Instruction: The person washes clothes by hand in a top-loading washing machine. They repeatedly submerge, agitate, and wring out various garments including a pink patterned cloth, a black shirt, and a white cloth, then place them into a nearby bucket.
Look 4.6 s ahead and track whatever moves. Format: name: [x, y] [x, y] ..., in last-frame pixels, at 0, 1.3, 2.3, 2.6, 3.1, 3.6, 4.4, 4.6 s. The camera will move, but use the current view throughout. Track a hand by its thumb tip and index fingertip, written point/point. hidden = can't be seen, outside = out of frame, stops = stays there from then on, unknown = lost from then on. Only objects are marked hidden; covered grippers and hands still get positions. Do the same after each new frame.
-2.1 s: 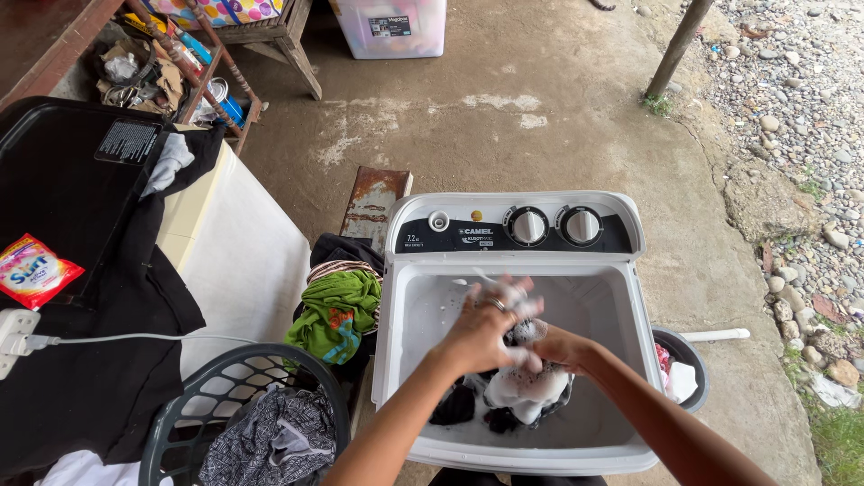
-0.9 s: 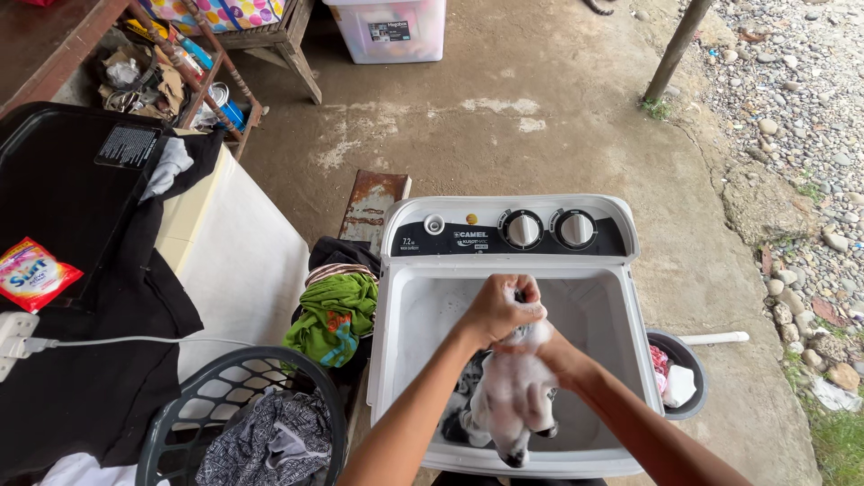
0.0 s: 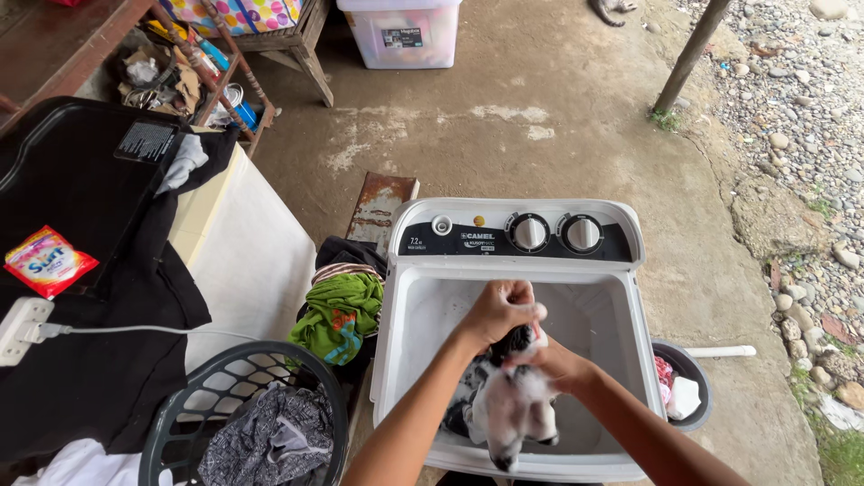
black printed shirt: [517, 378] [527, 357] [515, 303] [519, 299] [538, 297] [535, 336] [508, 315] [507, 314]
left hand: [545, 312]/[523, 310] [535, 375]/[541, 357] [524, 313]/[508, 297] [526, 310]/[495, 284] [545, 329]/[490, 292] [543, 354]/[539, 323] [523, 304]/[516, 304] [511, 300]/[489, 289]
right hand: [505, 365]/[497, 346] [533, 331]/[499, 320] [495, 345]/[504, 327] [498, 327]/[510, 316] [505, 308]/[512, 299] [521, 318]/[505, 312] [489, 347]/[495, 302] [494, 341]/[505, 296]

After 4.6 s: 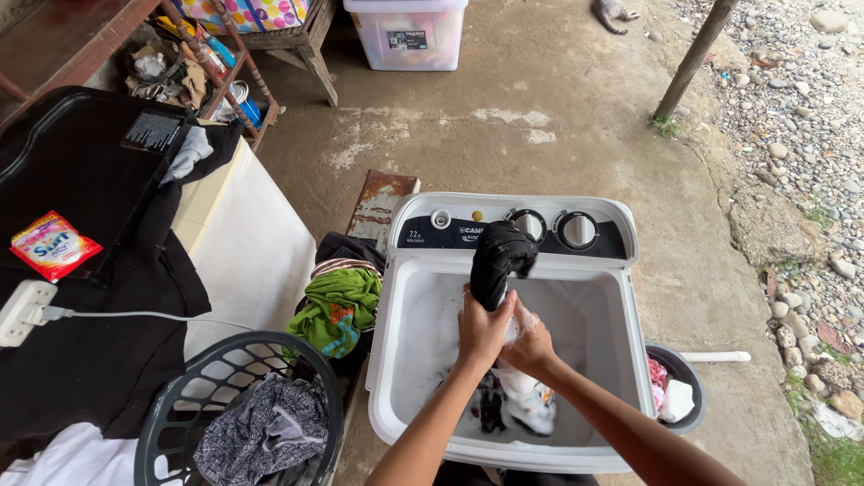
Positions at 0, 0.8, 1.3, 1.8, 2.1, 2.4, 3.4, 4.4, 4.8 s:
black printed shirt: [505, 311] [515, 304] [508, 310] [478, 295] [488, 306] [479, 285] [516, 280] [518, 298] [498, 307]
left hand: [509, 296]/[488, 285] [523, 337]/[520, 317] [518, 332]/[514, 326] [472, 295]/[476, 303] [466, 297]/[481, 302] [476, 278]/[487, 280] [498, 294]/[502, 308] [502, 319]/[495, 296] [479, 321]/[482, 291]
right hand: [492, 338]/[504, 294] [492, 329]/[487, 303] [533, 298]/[523, 309] [533, 342]/[517, 328] [524, 342]/[503, 322] [539, 330]/[515, 337] [480, 360]/[491, 350] [521, 355]/[521, 344] [510, 343]/[505, 313]

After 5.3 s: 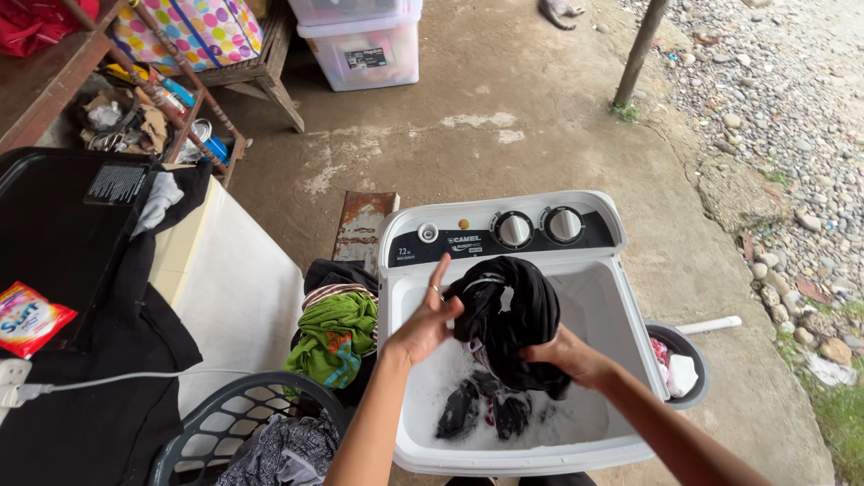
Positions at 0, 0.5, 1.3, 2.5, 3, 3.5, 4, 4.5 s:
black printed shirt: [510, 321] [626, 321] [781, 358] [672, 349] stops
white cloth: hidden hidden hidden hidden [495, 332] [506, 341] [516, 327] [566, 307]
left hand: [461, 308]/[448, 259] [586, 275]/[572, 265] [741, 328]/[708, 315] [421, 358]/[410, 321] [414, 358]/[417, 339] [415, 357]/[420, 343] [512, 395]/[492, 337] [516, 328]/[506, 315]
right hand: [521, 355]/[514, 311] [635, 351]/[634, 312] [800, 373]/[815, 347] [539, 346]/[530, 339] [504, 330]/[502, 320] [506, 354]/[512, 349] [521, 301]/[513, 301] [616, 245]/[598, 234]

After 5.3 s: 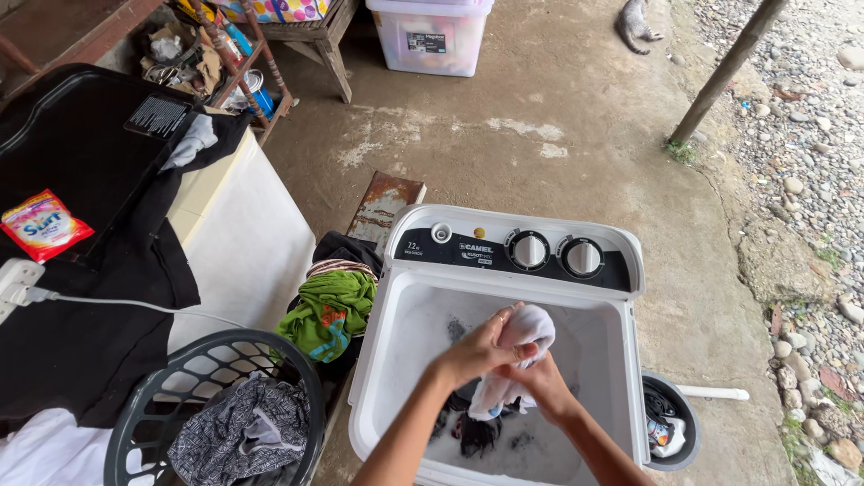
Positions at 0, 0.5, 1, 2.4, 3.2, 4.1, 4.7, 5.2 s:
white cloth: [516, 354] [512, 386] [507, 388] [496, 383] [507, 355] [499, 367] [471, 331] [475, 330]
left hand: [531, 350]/[522, 308] [502, 311]/[519, 305] [514, 310]/[508, 307] [515, 320]/[521, 315] [500, 384]/[485, 340] [520, 393]/[520, 377] [486, 327]/[482, 312] [485, 316]/[493, 324]
right hand: [501, 371]/[500, 343] [535, 371]/[498, 382] [484, 364]/[482, 361] [483, 382]/[481, 370] [488, 344]/[496, 338] [506, 345]/[483, 324] [517, 353]/[501, 351] [512, 348]/[506, 333]

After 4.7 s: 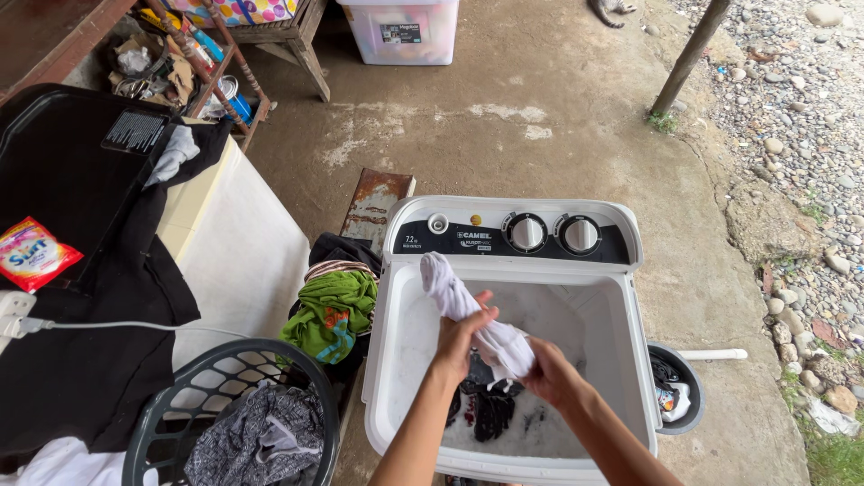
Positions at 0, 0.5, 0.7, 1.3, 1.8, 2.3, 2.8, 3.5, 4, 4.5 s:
white cloth: [475, 320] [480, 319] [483, 315] [489, 299] [536, 343] [539, 348] [498, 346] [502, 347] [527, 374] [532, 356]
left hand: [491, 314]/[485, 300] [489, 304]/[497, 311] [500, 296]/[499, 299] [498, 305]/[514, 319] [522, 370]/[522, 361] [521, 356]/[511, 334] [485, 336]/[488, 330] [437, 336]/[435, 332] [519, 360]/[519, 330] [516, 342]/[499, 300]
right hand: [522, 338]/[507, 337] [518, 333]/[511, 318] [526, 324]/[503, 318] [479, 362]/[487, 351] [480, 415]/[480, 410] [459, 408]/[461, 393] [533, 363]/[539, 350] [574, 314]/[555, 306] [538, 300]/[521, 298] [555, 333]/[521, 330]

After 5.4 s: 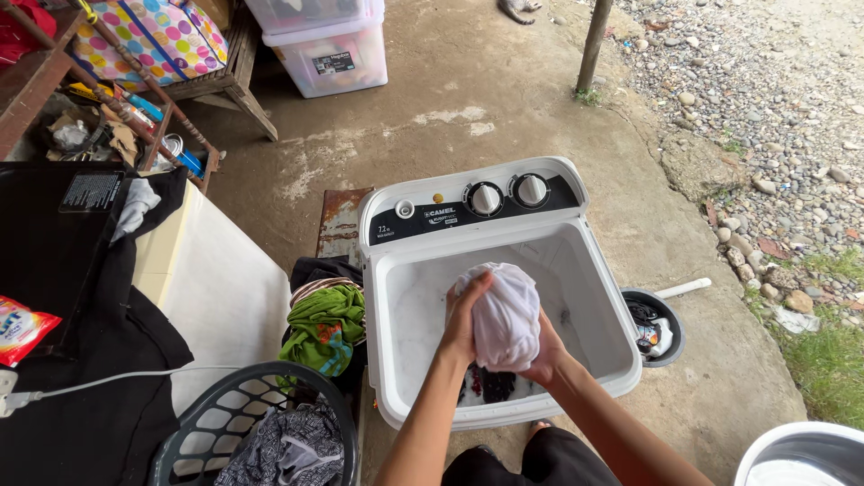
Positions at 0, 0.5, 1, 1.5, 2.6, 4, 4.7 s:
white cloth: [504, 316] [510, 287] [568, 283] [708, 303] [634, 318] hidden hidden
maroon and black garment: [493, 385] [493, 385] [493, 385] [493, 385] [493, 385] [465, 359] [499, 350]
left hand: [484, 276]/[485, 271] [510, 268]/[515, 283] [564, 280]/[551, 282] [703, 286]/[647, 274] [418, 333]/[417, 321] [387, 352]/[393, 344] [492, 354]/[483, 322]
right hand: [531, 285]/[486, 288] [490, 351]/[494, 347] [551, 345]/[553, 338] [730, 292]/[722, 291] [523, 299]/[515, 301] [509, 343]/[498, 341] [565, 362]/[552, 358]

